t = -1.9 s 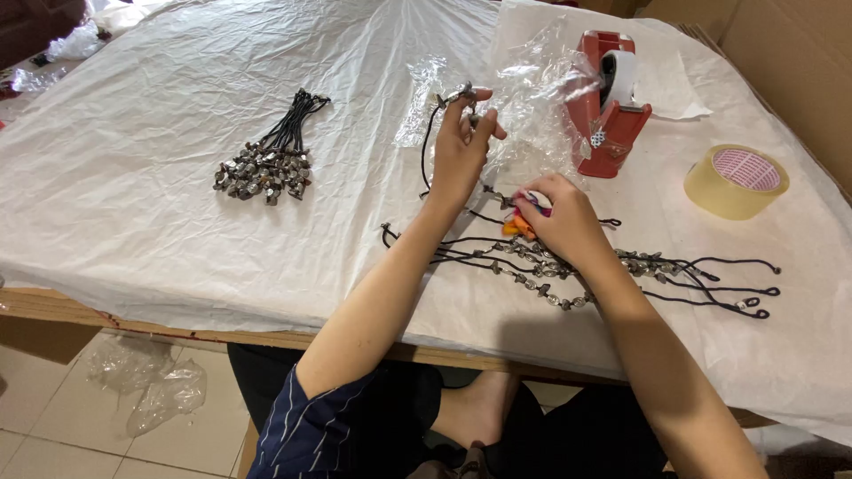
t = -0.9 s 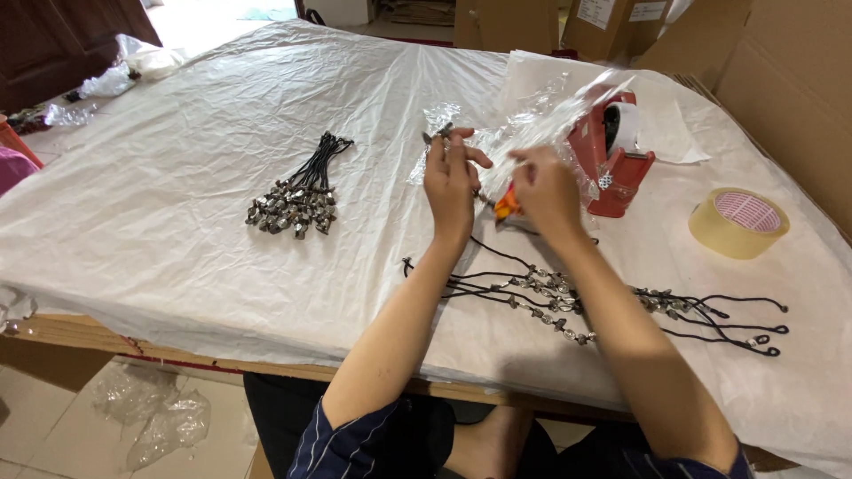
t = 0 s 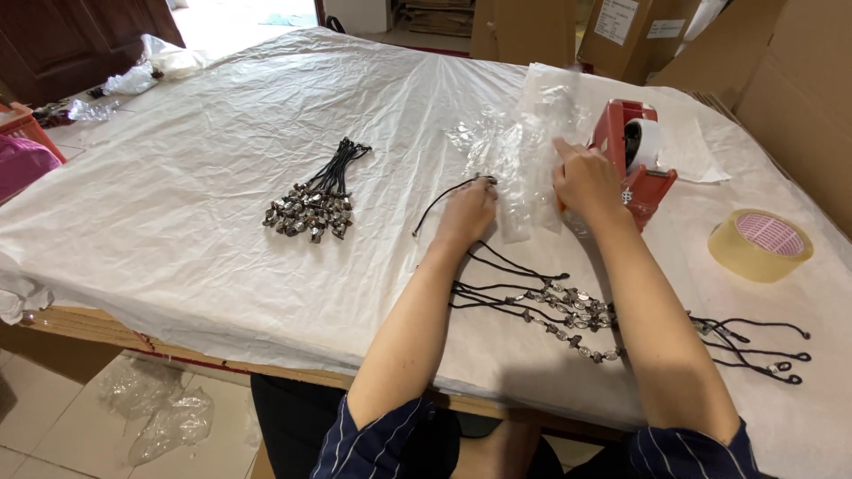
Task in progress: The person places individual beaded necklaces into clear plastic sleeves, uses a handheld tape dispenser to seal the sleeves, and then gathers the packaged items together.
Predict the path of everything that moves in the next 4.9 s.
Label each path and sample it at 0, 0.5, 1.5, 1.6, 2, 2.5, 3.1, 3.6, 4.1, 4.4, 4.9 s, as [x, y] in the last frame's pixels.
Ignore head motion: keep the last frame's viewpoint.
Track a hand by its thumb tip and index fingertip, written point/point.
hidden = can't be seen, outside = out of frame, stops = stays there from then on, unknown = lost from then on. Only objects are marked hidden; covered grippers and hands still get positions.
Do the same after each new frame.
beaded necklace with black cord: [485, 181] [470, 167] [474, 171] [475, 172] [461, 158] [462, 170] [454, 167] [440, 162] [434, 164] [440, 164] [486, 162]
small multicolored cloth: [560, 202] [614, 188] [567, 192] [562, 192] [541, 194] [501, 219] [522, 200] [487, 228] [470, 242] [493, 227] [538, 209]
left hand: [492, 194]/[491, 194] [478, 178]/[482, 179] [478, 179]/[486, 185] [479, 182]/[487, 187] [470, 159]/[481, 168] [447, 130]/[468, 110] [439, 130]/[457, 103] [423, 134]/[437, 107] [413, 136]/[427, 109] [419, 136]/[432, 107] [495, 153]/[456, 106]
right hand: [561, 169]/[554, 144] [615, 130]/[617, 137] [524, 236]/[521, 223] [524, 218]/[521, 213] [517, 209]/[520, 178] [510, 210]/[503, 190] [528, 191]/[543, 212] [496, 214]/[500, 237] [462, 237]/[465, 212] [486, 219]/[480, 214] [525, 194]/[525, 213]

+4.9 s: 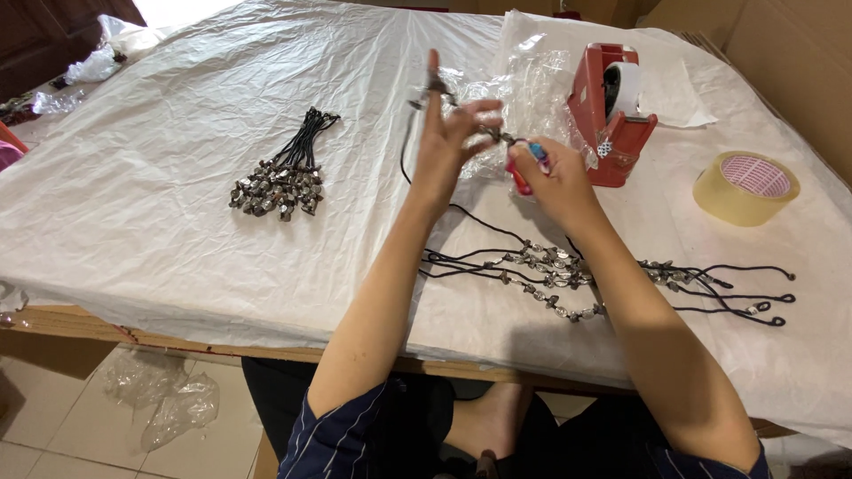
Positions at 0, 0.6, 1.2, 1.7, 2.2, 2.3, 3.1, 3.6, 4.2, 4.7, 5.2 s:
beaded necklace with black cord: [469, 117] [461, 129] [474, 136] [479, 132] [482, 132] [482, 131] [479, 130] [460, 122] [458, 125] [475, 125] [470, 124]
small multicolored cloth: [527, 165] [528, 158] [526, 165] [524, 173] [523, 161] [528, 162] [522, 183] [530, 152] [528, 161] [516, 173] [512, 171]
left hand: [477, 105]/[431, 57] [500, 133]/[441, 78] [507, 152]/[475, 96] [504, 146]/[488, 100] [509, 152]/[489, 109] [510, 154]/[491, 114] [513, 149]/[493, 104] [482, 124]/[463, 98] [476, 123]/[459, 100] [501, 133]/[485, 102] [490, 126]/[469, 100]
right hand: [512, 149]/[514, 171] [528, 138]/[525, 142] [511, 164]/[517, 138] [516, 152]/[510, 161] [496, 162]/[510, 139] [509, 156]/[527, 148] [507, 151]/[513, 177] [545, 137]/[536, 124] [519, 166]/[522, 130] [501, 166]/[504, 165] [501, 167]/[499, 162]

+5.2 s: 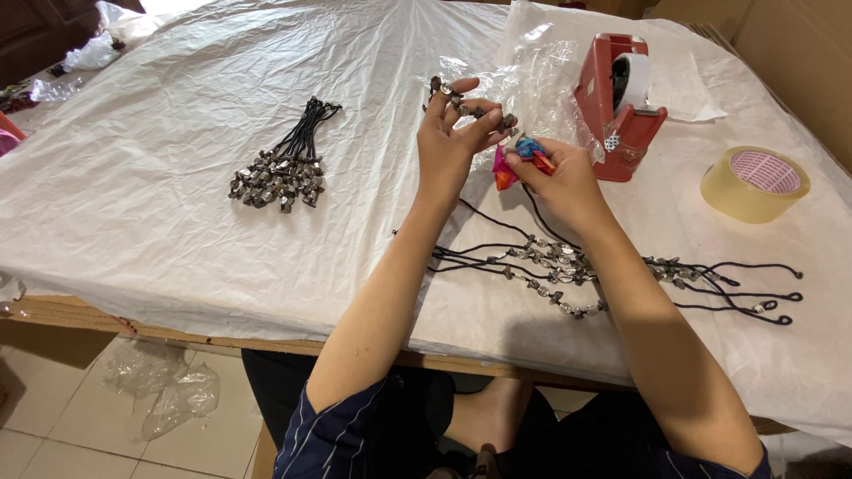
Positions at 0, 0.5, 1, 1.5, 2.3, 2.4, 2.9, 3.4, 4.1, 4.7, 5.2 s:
beaded necklace with black cord: [477, 112] [470, 108] [453, 104] [476, 111] [447, 99] [445, 95] [460, 102] [461, 105] [455, 102] [405, 88] [419, 86]
small multicolored cloth: [519, 161] [522, 159] [550, 134] [502, 177] [550, 137] [556, 147] [508, 177] [520, 172] [525, 167] [543, 169] [600, 135]
left hand: [498, 113]/[476, 86] [490, 107]/[468, 82] [466, 97]/[445, 73] [492, 110]/[477, 80] [452, 89]/[432, 71] [443, 86]/[425, 70] [464, 94]/[445, 74] [475, 98]/[460, 77] [461, 93]/[444, 76] [401, 79]/[375, 68] [416, 77]/[386, 68]
right hand: [508, 157]/[506, 152] [514, 148]/[506, 155] [545, 130]/[536, 121] [498, 176]/[494, 165] [560, 123]/[544, 117] [591, 110]/[557, 116] [508, 176]/[502, 138] [509, 154]/[504, 150] [519, 141]/[512, 160] [531, 154]/[527, 167] [595, 122]/[586, 132]

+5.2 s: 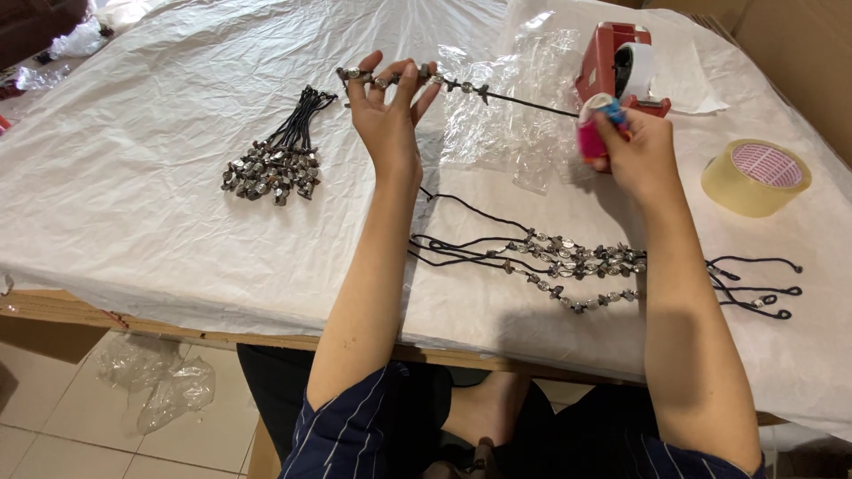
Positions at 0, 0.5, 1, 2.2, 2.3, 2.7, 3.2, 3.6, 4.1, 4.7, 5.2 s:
beaded necklace with black cord: [415, 76] [460, 97] [387, 43] [390, 117] [401, 112] [449, 115] [505, 130] [508, 142] [486, 177] [484, 180] [492, 183]
small multicolored cloth: [599, 128] [708, 90] [696, 86] [571, 200] stops
left hand: [412, 66]/[381, 57] [438, 79]/[444, 72] [360, 46]/[357, 25] [330, 48]/[386, 39] [322, 60]/[370, 45] [339, 93]/[368, 77] [319, 96]/[341, 76] [314, 87]/[344, 48] [360, 53]/[374, 32] [517, 118]/[516, 102] [534, 131]/[531, 106]
right hand: [594, 114]/[584, 124] [726, 76]/[695, 83] [694, 76]/[690, 71] [515, 152]/[507, 138] [557, 124]/[547, 111] [656, 85]/[654, 82] [733, 88]/[739, 76] [699, 89]/[726, 69] [629, 107]/[627, 96] [604, 105]/[609, 97] [556, 125]/[552, 111]

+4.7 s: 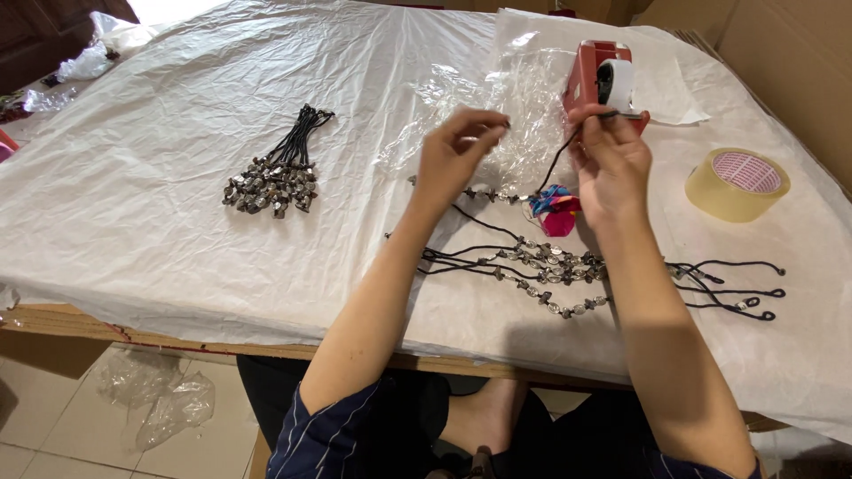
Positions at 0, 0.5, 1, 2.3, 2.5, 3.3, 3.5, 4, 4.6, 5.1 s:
left hand: [506, 133]/[505, 117] [523, 145]/[519, 122] [521, 143]/[519, 126] [509, 152]/[505, 139] [512, 150]/[506, 138] [513, 160]/[509, 155] [513, 163]/[510, 158] [508, 150]/[511, 155] [507, 149]/[511, 138] [509, 145]/[509, 134]
right hand: [591, 120]/[595, 111] [544, 139]/[540, 126] [531, 149]/[524, 135] [510, 152]/[515, 146] [511, 152]/[515, 145] [514, 161]/[518, 159] [515, 164]/[523, 162] [518, 155]/[517, 158] [511, 149]/[518, 143] [512, 144]/[519, 137]

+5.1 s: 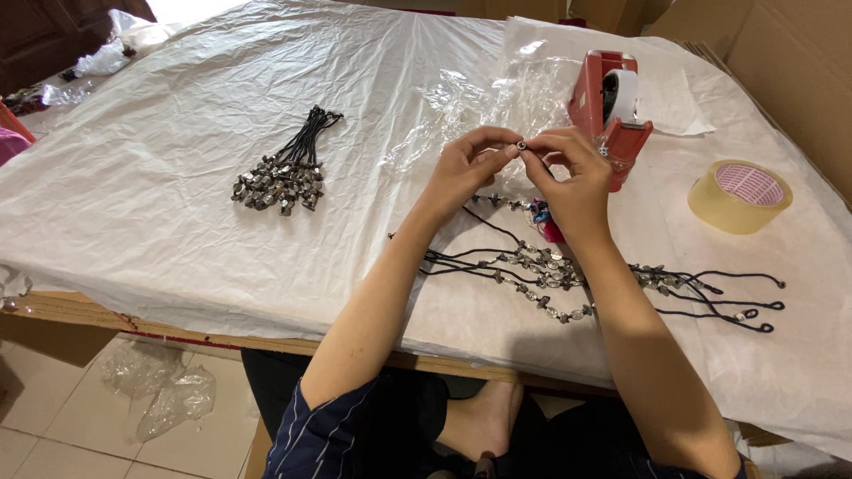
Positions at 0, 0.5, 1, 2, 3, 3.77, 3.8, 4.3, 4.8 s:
beaded necklace with black cord: [494, 198] [486, 199] [466, 203] [470, 145] [472, 141] [489, 151] [491, 149] [487, 158] [416, 130]
left hand: [516, 150]/[516, 140] [504, 139]/[504, 130] [411, 86]/[418, 77] [340, 98]/[341, 90] [350, 111]/[359, 110] [398, 126]/[392, 130] [401, 124]/[393, 129] [488, 129]/[505, 177] [410, 103]/[422, 105]
right hand: [519, 150]/[526, 143] [510, 149]/[522, 129] [495, 165]/[496, 173] [515, 166]/[520, 140] [529, 142]/[529, 139] [554, 143]/[550, 130] [558, 141]/[555, 128] [506, 157]/[498, 149] [436, 208]/[429, 160]

